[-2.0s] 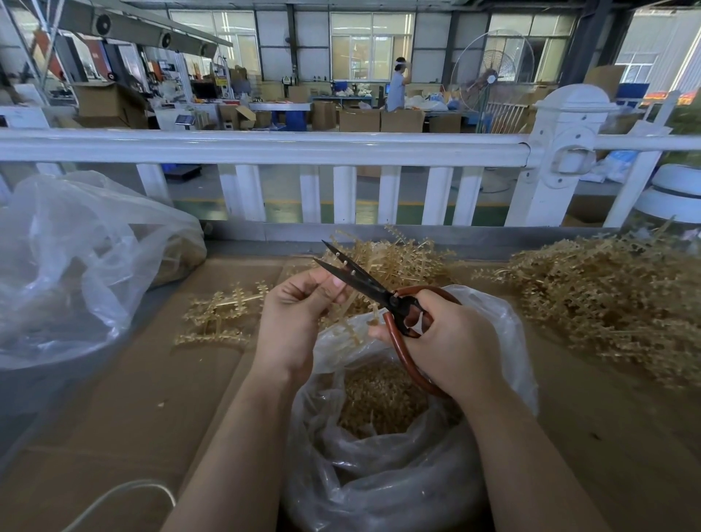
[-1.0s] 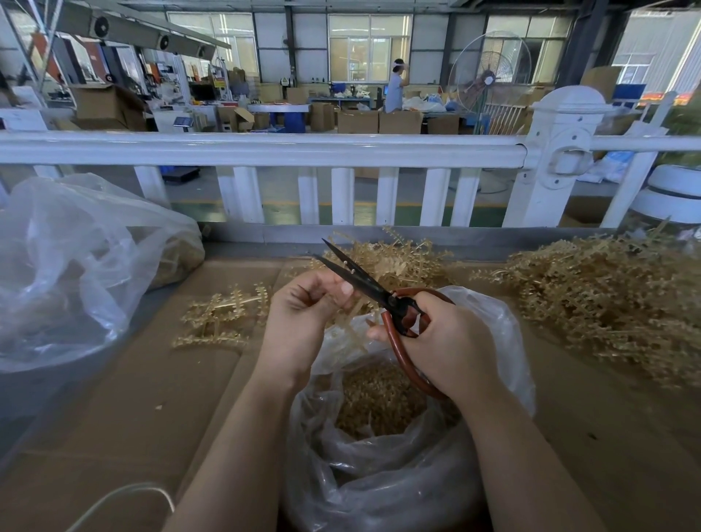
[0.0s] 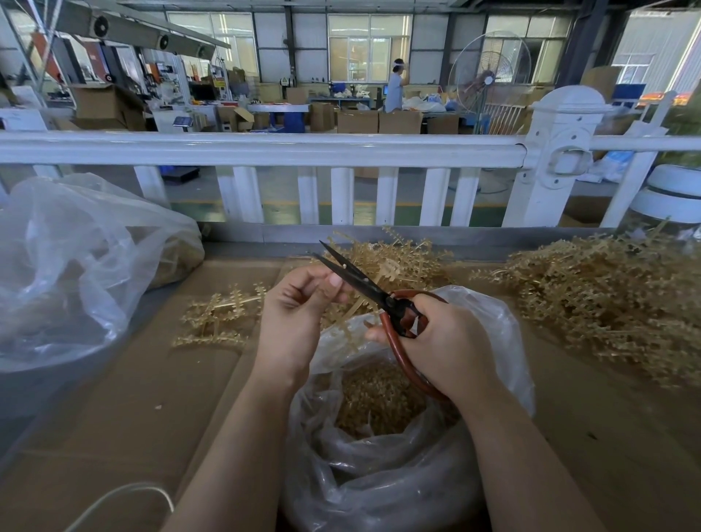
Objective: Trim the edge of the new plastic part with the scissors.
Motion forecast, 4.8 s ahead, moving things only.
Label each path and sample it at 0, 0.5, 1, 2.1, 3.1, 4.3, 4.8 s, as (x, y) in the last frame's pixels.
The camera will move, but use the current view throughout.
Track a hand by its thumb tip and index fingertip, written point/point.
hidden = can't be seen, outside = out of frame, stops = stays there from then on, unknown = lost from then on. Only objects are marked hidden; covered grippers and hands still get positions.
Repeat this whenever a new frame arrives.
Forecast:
red-handled scissors: (392, 305) (392, 306) (386, 313) (423, 279) (416, 276) (386, 305) (383, 308)
gold plastic sprig: (344, 301) (350, 304) (341, 317) (368, 315) (378, 320) (324, 295) (324, 297)
left hand: (338, 280)/(343, 277) (345, 286)/(350, 290) (312, 275)/(320, 280) (341, 275)/(357, 291) (382, 311)/(378, 306) (340, 275)/(337, 281) (337, 280)/(335, 280)
right hand: (369, 328)/(388, 317) (367, 331)/(411, 336) (359, 337)/(383, 328) (396, 298)/(396, 318) (379, 306)/(393, 304) (361, 332)/(384, 317) (356, 333)/(381, 317)

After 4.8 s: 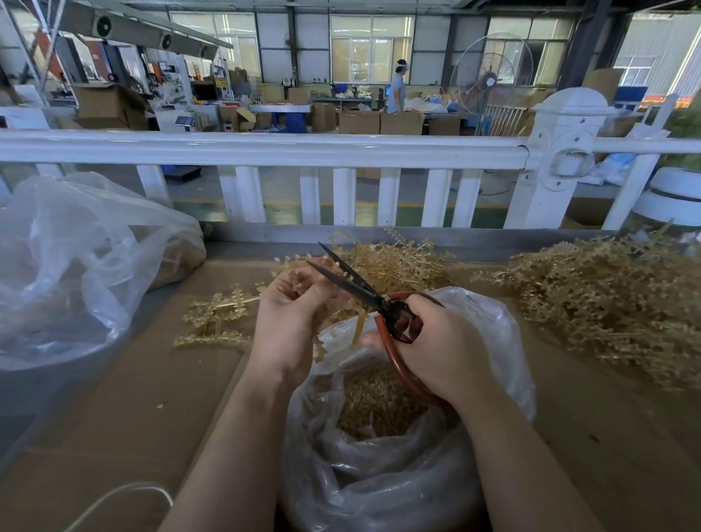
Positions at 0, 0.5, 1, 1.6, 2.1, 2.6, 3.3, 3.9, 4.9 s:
gold plastic sprig: (328, 297) (326, 299) (325, 301) (328, 304) (327, 306) (327, 311) (327, 313) (329, 311) (335, 313)
left hand: (341, 281)/(339, 280) (346, 293)/(341, 283) (344, 293)/(337, 284) (350, 300)/(344, 293) (342, 298)/(341, 293) (348, 315)/(342, 310) (351, 319)/(345, 312) (348, 310)/(340, 303) (341, 287)/(346, 295)

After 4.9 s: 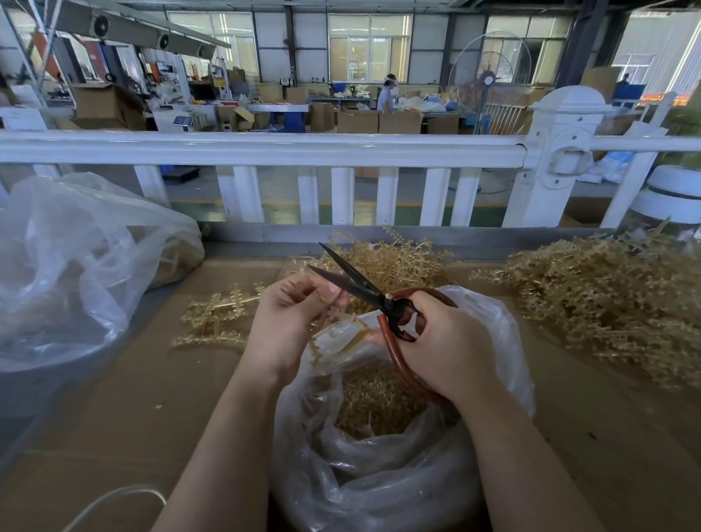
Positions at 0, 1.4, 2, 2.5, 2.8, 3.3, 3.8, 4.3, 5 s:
gold plastic sprig: (333, 313) (343, 327) (336, 318) (336, 317) (337, 315) (342, 318) stops
left hand: (339, 287)/(344, 294) (356, 313)/(361, 320) (340, 291)/(347, 296) (338, 296)/(351, 292) (338, 300)/(351, 293) (351, 297)/(363, 299) (353, 302)/(362, 307) (349, 296)/(355, 289) (346, 304)/(349, 302)
right hand: (368, 326)/(393, 317) (373, 331)/(391, 325) (371, 330)/(388, 325) (371, 329)/(392, 320) (369, 332)/(394, 321) (372, 331)/(394, 321) (384, 318)/(396, 320) stops

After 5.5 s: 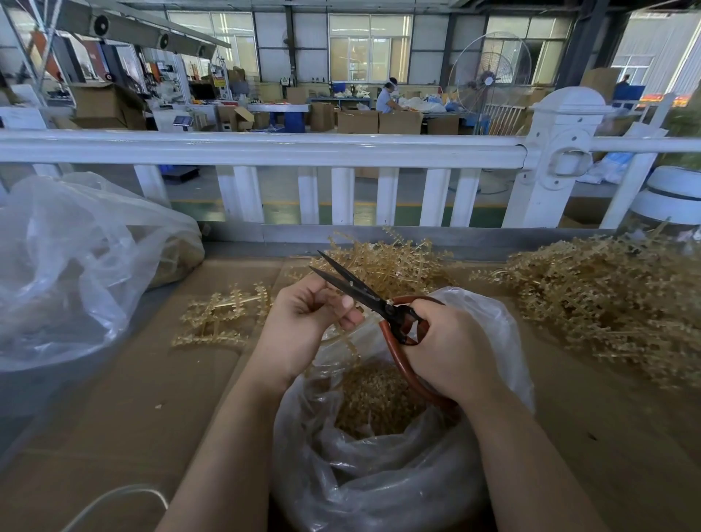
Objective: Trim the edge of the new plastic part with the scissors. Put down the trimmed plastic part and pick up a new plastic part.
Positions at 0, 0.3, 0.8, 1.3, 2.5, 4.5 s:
red-handled scissors: (390, 313) (390, 311) (401, 299) (400, 299) (418, 285) (525, 263)
gold plastic sprig: (344, 322) (344, 322) (221, 291) (203, 334) stops
gold plastic sprig: hidden hidden hidden hidden (375, 293) (444, 279)
left hand: (347, 302)/(345, 306) (345, 299)/(346, 304) (223, 291)/(227, 283) (254, 290)/(210, 284) (362, 296)/(358, 294) (375, 290)/(384, 321)
right hand: (384, 321)/(394, 325) (383, 320)/(394, 327) (392, 312)/(408, 316) (392, 314)/(404, 315) (391, 298)/(405, 327) (466, 292)/(473, 304)

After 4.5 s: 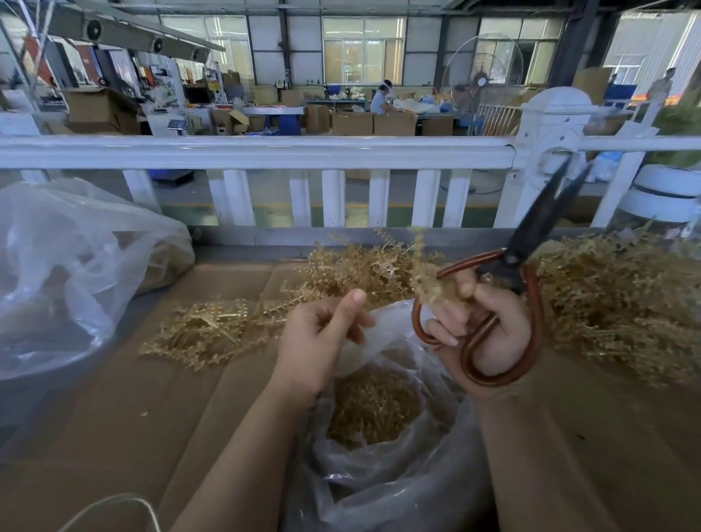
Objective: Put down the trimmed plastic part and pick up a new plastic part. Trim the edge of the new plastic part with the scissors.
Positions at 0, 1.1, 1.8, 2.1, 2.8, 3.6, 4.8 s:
red-handled scissors: (509, 263) (432, 278) (418, 284) (422, 279) (427, 277) (391, 302) (384, 309)
gold plastic sprig: (429, 280) (364, 285) (363, 317) (363, 314) (366, 317) (316, 282) (307, 281)
left hand: (360, 292)/(372, 323) (362, 296)/(361, 299) (356, 311)/(365, 296) (354, 310)/(354, 282) (381, 310)/(380, 304) (344, 289)/(340, 290) (335, 288)/(331, 287)
right hand: (452, 293)/(457, 305) (396, 299)/(397, 305) (388, 293)/(383, 323) (381, 316)/(380, 301) (386, 306)/(390, 296) (362, 328)/(385, 317) (358, 336)/(377, 320)

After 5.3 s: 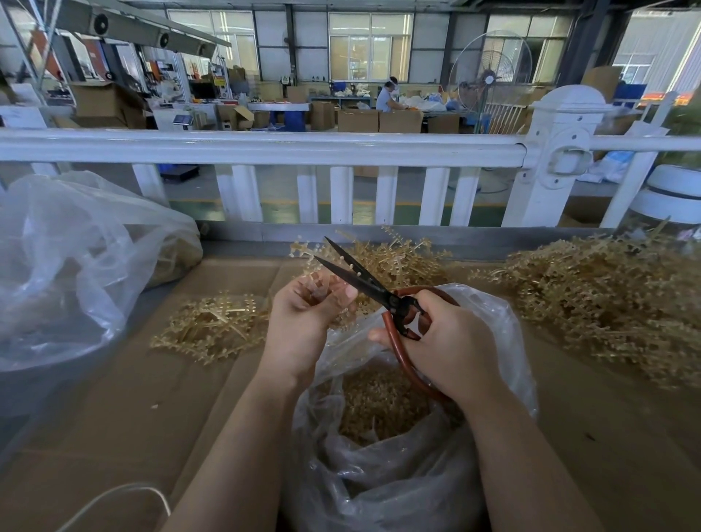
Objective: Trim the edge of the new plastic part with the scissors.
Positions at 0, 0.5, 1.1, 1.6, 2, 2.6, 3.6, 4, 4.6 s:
gold plastic sprig: (330, 280) (326, 281) (332, 285) (335, 287) (337, 293) (336, 297) (338, 304) (338, 304) (339, 309)
left hand: (358, 290)/(360, 291) (352, 292)/(353, 296) (358, 298)/(360, 301) (363, 304)/(357, 299) (341, 285)/(349, 280) (338, 286)/(345, 291) (340, 292)/(347, 295) (341, 288)/(346, 294) (342, 297)/(353, 296)

